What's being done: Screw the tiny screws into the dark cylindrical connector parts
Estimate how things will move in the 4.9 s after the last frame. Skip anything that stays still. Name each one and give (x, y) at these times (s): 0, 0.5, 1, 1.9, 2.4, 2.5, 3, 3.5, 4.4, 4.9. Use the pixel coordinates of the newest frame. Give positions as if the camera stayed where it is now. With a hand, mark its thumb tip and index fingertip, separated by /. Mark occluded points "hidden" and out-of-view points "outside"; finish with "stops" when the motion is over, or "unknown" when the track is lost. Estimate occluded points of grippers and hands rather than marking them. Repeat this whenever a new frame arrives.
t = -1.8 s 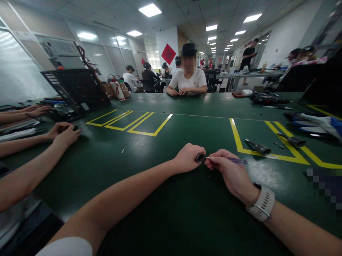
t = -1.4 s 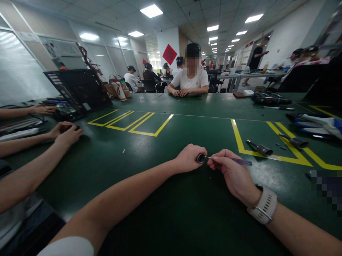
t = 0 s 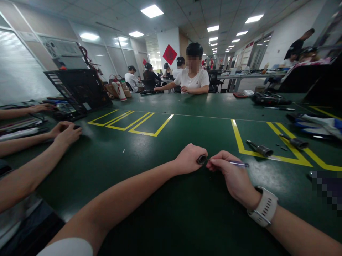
dark cylindrical connector: (201, 159) (201, 159) (203, 160) (203, 163) (202, 162) (202, 162) (203, 163) (195, 146) (202, 160) (201, 157)
left hand: (204, 162)/(204, 162) (204, 162)/(204, 162) (204, 164)/(205, 162) (208, 169)/(207, 166) (209, 169)/(206, 165) (211, 170)/(207, 165) (208, 169)/(207, 164) (200, 151)/(198, 145) (205, 163)/(205, 163) (204, 160)/(204, 160)
right hand: (210, 159)/(212, 162) (214, 159)/(217, 162) (216, 163)/(219, 164) (217, 166)/(218, 168) (218, 166)/(220, 169) (218, 166)/(219, 169) (220, 162)/(221, 165) (209, 158)/(208, 161) (210, 159)/(205, 164) (210, 158)/(204, 163)

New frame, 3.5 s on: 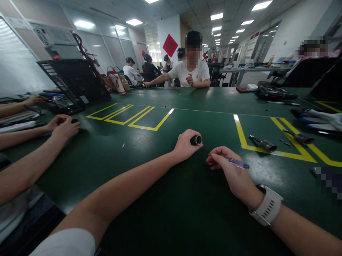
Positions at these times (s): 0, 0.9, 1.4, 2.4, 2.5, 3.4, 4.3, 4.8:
purple-handled screwdriver: (230, 161) (230, 162) (229, 163) (234, 158) (235, 159) (243, 154) (251, 131) (275, 137)
dark cylindrical connector: (196, 141) (203, 155) (202, 152) (203, 154) (203, 155) (202, 157) (213, 161) (256, 144)
dark cylindrical connector: (266, 145) (266, 145) (266, 145) (266, 145) (266, 145) (266, 145) (271, 139) (274, 135)
left hand: (202, 145)/(199, 140) (206, 157)/(206, 157) (205, 155)/(205, 155) (205, 158)/(206, 157) (206, 158)/(207, 157) (214, 176)/(207, 161) (217, 168)/(216, 166) (259, 152)/(257, 149)
right hand: (211, 153)/(210, 155) (212, 154)/(207, 158) (212, 153)/(206, 157) (221, 152)/(218, 159) (222, 152)/(219, 160) (226, 144)/(227, 149) (237, 131)/(241, 136) (273, 136)/(275, 138)

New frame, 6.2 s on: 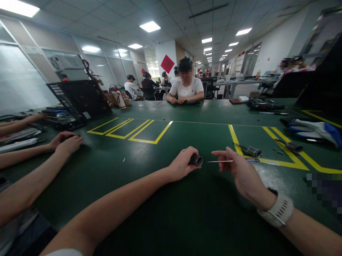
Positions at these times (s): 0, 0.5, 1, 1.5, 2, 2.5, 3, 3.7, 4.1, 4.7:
purple-handled screwdriver: (234, 161) (215, 171) (215, 169) (214, 171) (215, 167) (215, 168) (215, 167) (213, 169) stops
dark cylindrical connector: (196, 160) (191, 161) stops
left hand: (201, 168)/(199, 158) (199, 165)/(195, 163) stops
right hand: (224, 148)/(214, 155) (205, 172)/(202, 169) (206, 168)/(201, 166) (204, 169)/(200, 166) (208, 165)/(204, 164) (209, 165)/(204, 164) (208, 165)/(204, 165) (207, 167)/(203, 166) (206, 168)/(202, 166) (206, 167)/(200, 165)

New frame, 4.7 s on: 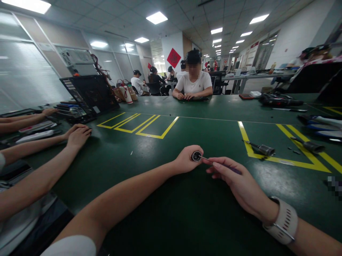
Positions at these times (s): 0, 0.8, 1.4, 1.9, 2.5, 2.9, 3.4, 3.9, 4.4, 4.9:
purple-handled screwdriver: (221, 165) (221, 169) (225, 167) (224, 169) (223, 163) (227, 160) (225, 159) (227, 159) (224, 160) (218, 160)
dark cylindrical connector: (196, 156) (197, 158) (198, 158) (199, 158) (198, 156) (195, 152) (199, 149) (198, 147) (198, 145) (197, 143)
left hand: (205, 161)/(200, 159) (205, 162)/(201, 160) (205, 163)/(202, 161) (206, 162)/(202, 160) (205, 161)/(202, 159) (197, 155)/(199, 153) (200, 147)/(201, 150) (206, 150)/(204, 152) (206, 149)/(203, 151) (201, 146)/(200, 142)
right hand: (214, 163)/(208, 160) (212, 169)/(205, 163) (214, 164)/(209, 164) (213, 167)/(208, 166) (219, 159)/(213, 159) (222, 156)/(218, 157) (214, 157)/(211, 154) (216, 157)/(213, 154) (217, 164)/(213, 161) (213, 164)/(208, 162)

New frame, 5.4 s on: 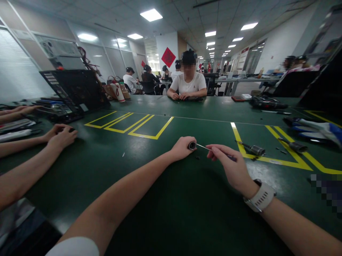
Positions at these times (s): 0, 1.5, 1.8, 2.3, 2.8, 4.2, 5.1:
purple-handled screwdriver: (217, 152) (216, 154) (216, 155) (224, 151) (217, 144) (229, 147) (230, 148)
dark cylindrical connector: (192, 146) (194, 151) (194, 151) (192, 147) (196, 152) (226, 145) (223, 148)
left hand: (196, 149)/(195, 147) (195, 151)/(196, 152) (195, 151)/(196, 152) (198, 152)/(196, 149) (205, 165)/(207, 143) (199, 143)/(197, 141) (229, 183)/(230, 170)
right hand: (212, 148)/(205, 150) (212, 149)/(212, 151) (213, 150)/(214, 153) (219, 148)/(220, 150) (210, 142)/(211, 140) (225, 150)/(222, 147) (224, 152)/(222, 148)

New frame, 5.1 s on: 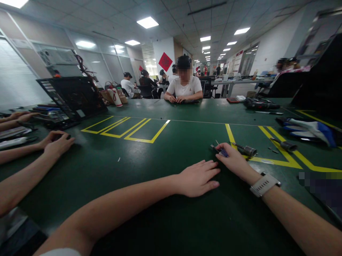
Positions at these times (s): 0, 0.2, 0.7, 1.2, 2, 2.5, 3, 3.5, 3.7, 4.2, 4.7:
purple-handled screwdriver: (222, 150) (211, 158) (202, 192) (208, 179) (226, 179) (230, 169) (227, 200) (220, 215) (219, 215) (233, 198) (219, 185)
dark cylindrical connector: (216, 150) (206, 159) (201, 197) (200, 195) (190, 176) (191, 178) (190, 182) (187, 184) (188, 185) (186, 180) (184, 170)
left hand: (220, 185)/(222, 172) (214, 214)/(222, 198) (198, 205)/(201, 201) (200, 201)/(211, 181) (196, 190)/(197, 170) (195, 191)/(196, 171) (196, 188)/(196, 175) (194, 185)/(195, 176) (194, 184)/(195, 177) (192, 184)/(193, 172) (190, 177)/(186, 164)
right hand: (217, 154)/(215, 150) (209, 164)/(205, 158) (201, 202)/(192, 193) (204, 181)/(198, 167) (217, 176)/(220, 186) (224, 164)/(223, 171) (215, 199)/(209, 195) (210, 214)/(200, 208) (211, 215)/(199, 210) (216, 196)/(212, 200) (209, 181)/(210, 192)

